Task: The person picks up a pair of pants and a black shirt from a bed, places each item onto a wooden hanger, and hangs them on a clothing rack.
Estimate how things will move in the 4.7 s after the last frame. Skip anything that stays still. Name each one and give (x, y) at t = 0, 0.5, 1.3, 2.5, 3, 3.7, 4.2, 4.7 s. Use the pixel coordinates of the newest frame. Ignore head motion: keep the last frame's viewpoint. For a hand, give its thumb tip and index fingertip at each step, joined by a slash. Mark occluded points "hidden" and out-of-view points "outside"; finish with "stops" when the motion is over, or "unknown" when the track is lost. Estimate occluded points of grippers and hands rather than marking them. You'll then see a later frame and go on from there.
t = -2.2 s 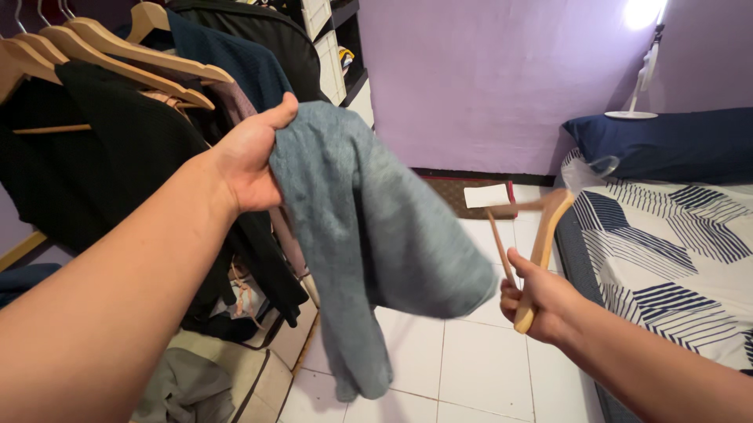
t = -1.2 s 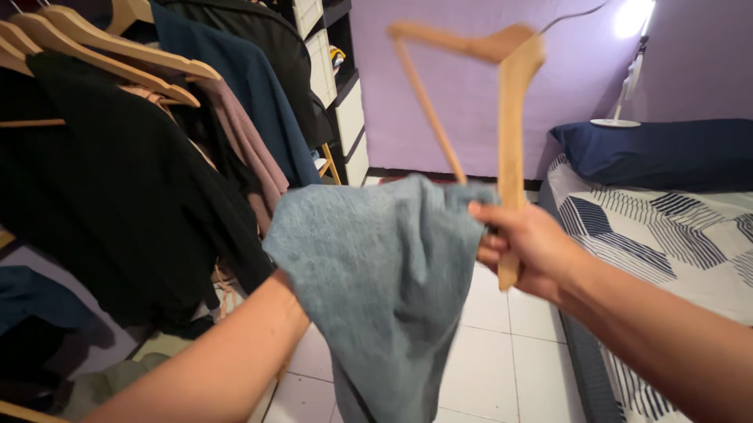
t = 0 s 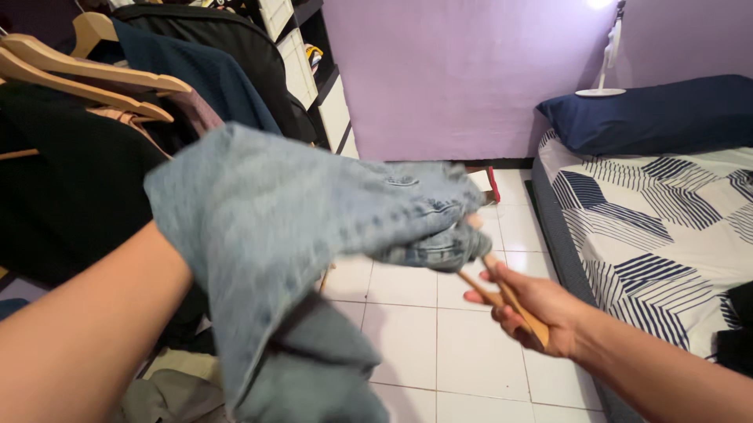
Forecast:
light blue jeans: (300, 241) (338, 232) (373, 235) (416, 266) (418, 237) (409, 180) (427, 188) (423, 209)
wooden hanger: (500, 282) (469, 189) (321, 100) (443, 118) (396, 183) (349, 167) (347, 211) (375, 218)
left hand: (229, 143)/(265, 136) (305, 139)/(339, 142) (354, 152)/(383, 158) (304, 191)/(335, 208) (422, 157)/(395, 149) (366, 181)/(368, 182) (360, 206)/(360, 210) (389, 207)/(396, 216)
right hand: (495, 264)/(481, 280) (477, 221)/(467, 231) (424, 218)/(436, 195) (457, 172)/(457, 155) (419, 144)/(407, 163) (478, 153)/(481, 149) (479, 123)/(474, 124) (473, 139)/(458, 137)

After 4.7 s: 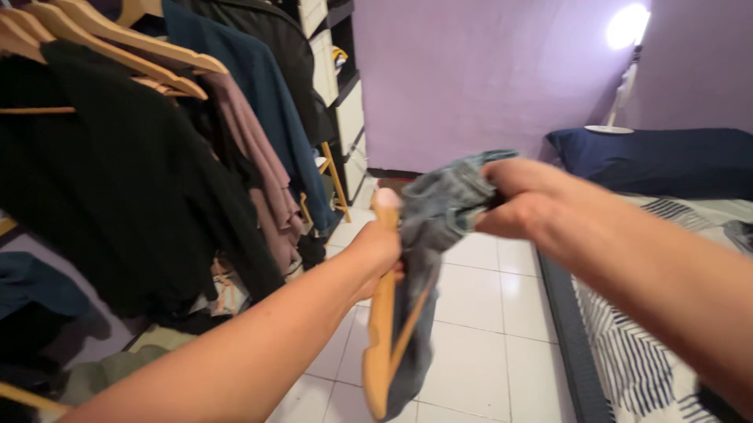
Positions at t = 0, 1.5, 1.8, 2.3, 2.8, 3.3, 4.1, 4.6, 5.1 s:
light blue jeans: (433, 229) (439, 221) (470, 201) (408, 274) (383, 312) (406, 227) (395, 288) (406, 221) (405, 247)
wooden hanger: (386, 235) (349, 222) (339, 206) (404, 164) (384, 149) (462, 81) (469, 120) (488, 52) (476, 63)
left hand: (399, 225)/(406, 235) (363, 253)/(362, 236) (356, 228)/(353, 219) (416, 156)/(421, 177) (426, 161)/(413, 178) (385, 220)/(326, 178) (396, 222)/(378, 226) (334, 179)/(389, 216) (389, 154)/(415, 206)
right hand: (483, 167)/(470, 164) (609, 143)/(590, 137) (674, 152)/(630, 148) (566, 189)/(573, 196) (452, 251)/(448, 242) (523, 171)/(534, 190) (542, 201)/(550, 216) (557, 141)/(559, 162) (550, 150)/(554, 159)

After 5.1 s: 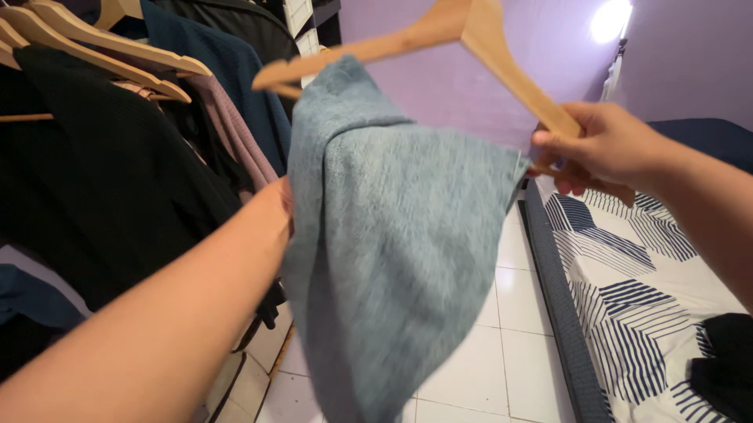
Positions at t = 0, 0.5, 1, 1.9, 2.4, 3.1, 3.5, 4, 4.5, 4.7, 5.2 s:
light blue jeans: (388, 229) (398, 247) (417, 265) (418, 259) (407, 236) (400, 256) (360, 255) (335, 250) (351, 245) (343, 241) (353, 243)
wooden hanger: (461, 41) (417, 86) (444, 90) (441, 91) (438, 79) (382, 54) (346, 107) (357, 90) (322, 62) (322, 63) (317, 84)
left hand: (372, 134)/(399, 188) (382, 162)/(416, 199) (348, 141)/(384, 176) (348, 141)/(362, 157) (332, 135)/(328, 140) (454, 101)/(433, 123) (341, 157)/(346, 151) (303, 147)/(309, 143) (300, 76)/(280, 121) (296, 73)/(285, 120) (300, 113)/(283, 137)
right hand: (533, 132)/(538, 142) (512, 198)/(493, 145) (519, 175)/(509, 166) (511, 187)/(505, 169) (509, 179)/(504, 168) (458, 174)/(440, 149) (449, 177)/(439, 176) (427, 189)/(434, 188) (421, 157)/(419, 158) (407, 162)/(418, 166) (403, 149)/(400, 172)

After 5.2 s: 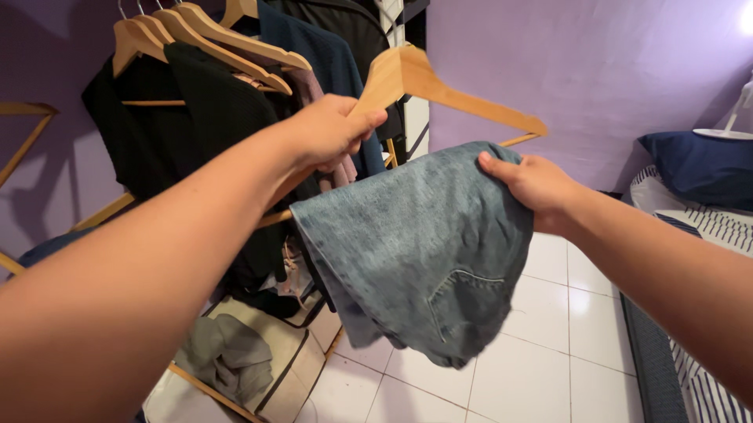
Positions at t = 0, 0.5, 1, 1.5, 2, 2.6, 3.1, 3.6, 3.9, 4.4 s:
light blue jeans: (421, 247) (441, 227) (372, 270) (368, 215) (394, 210) (404, 192) (423, 224) (413, 246) (424, 237) (420, 209)
wooden hanger: (402, 88) (366, 63) (380, 106) (384, 43) (440, 7) (486, 7) (476, 23) (462, 78) (465, 105) (453, 17)
left hand: (383, 116)/(365, 138) (362, 81)/(348, 115) (408, 108)/(412, 127) (274, 150)/(268, 149) (330, 180)/(295, 168) (312, 169)/(311, 168) (347, 135)/(343, 132) (370, 140)/(395, 164) (353, 139)/(394, 153) (339, 142)/(348, 139)
right hand: (482, 156)/(476, 179) (517, 167)/(547, 158) (417, 186)/(404, 188) (494, 117)/(496, 141) (557, 83)/(550, 111) (595, 93)/(587, 123) (600, 101)/(591, 132) (564, 142)/(562, 170) (543, 161)/(541, 190) (574, 90)/(575, 118)

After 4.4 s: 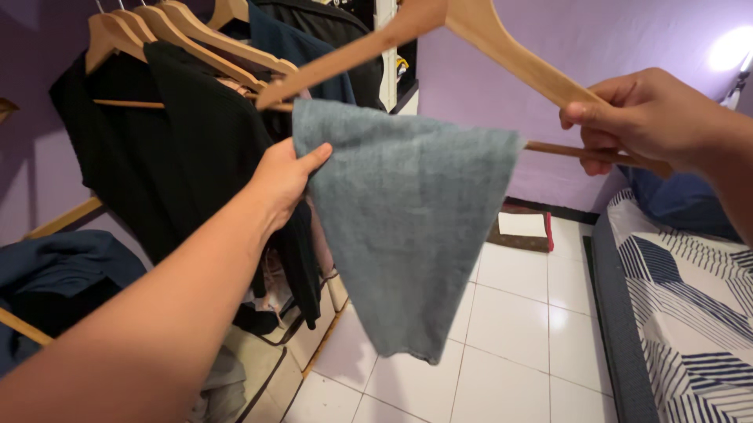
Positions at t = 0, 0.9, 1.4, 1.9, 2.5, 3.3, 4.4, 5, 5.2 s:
light blue jeans: (409, 217) (366, 259) (338, 271) (272, 237) (251, 212) (263, 211) hidden hidden hidden
wooden hanger: (449, 29) (362, 88) (291, 92) (204, 62) (161, 55) (190, 64) hidden hidden hidden
left hand: (331, 147)/(340, 144) (398, 194)/(378, 179) (308, 174)/(307, 163) (106, 147)/(125, 154) (67, 125)/(112, 147) (142, 126)/(194, 145) outside outside outside
right hand: (564, 108)/(564, 135) (476, 153)/(485, 174) (394, 158)/(404, 180) (298, 114)/(301, 133) (240, 98)/(249, 111) (311, 126)/(324, 124) outside outside outside

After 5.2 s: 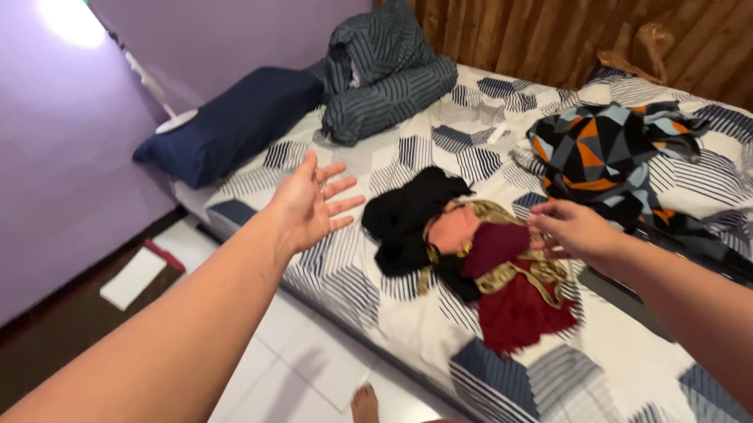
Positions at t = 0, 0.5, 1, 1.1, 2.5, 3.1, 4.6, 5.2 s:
black shirt: (404, 220) (404, 220) (404, 220) (404, 220) (458, 192) (436, 162) (453, 193) (446, 184)
left hand: (308, 151)/(345, 164) (329, 130)/(355, 148) (386, 183)/(397, 191) (393, 196)/(400, 202) (433, 84)/(435, 84) (280, 103)/(285, 105) (405, 141)/(406, 141) (332, 131)/(350, 133)
right hand: (535, 217)/(532, 215) (513, 199)/(513, 203) (516, 222)/(516, 226) (512, 224)/(512, 228) (465, 95)/(460, 97) (529, 87)/(523, 88) (553, 39)/(540, 49) (559, 95)/(550, 77)

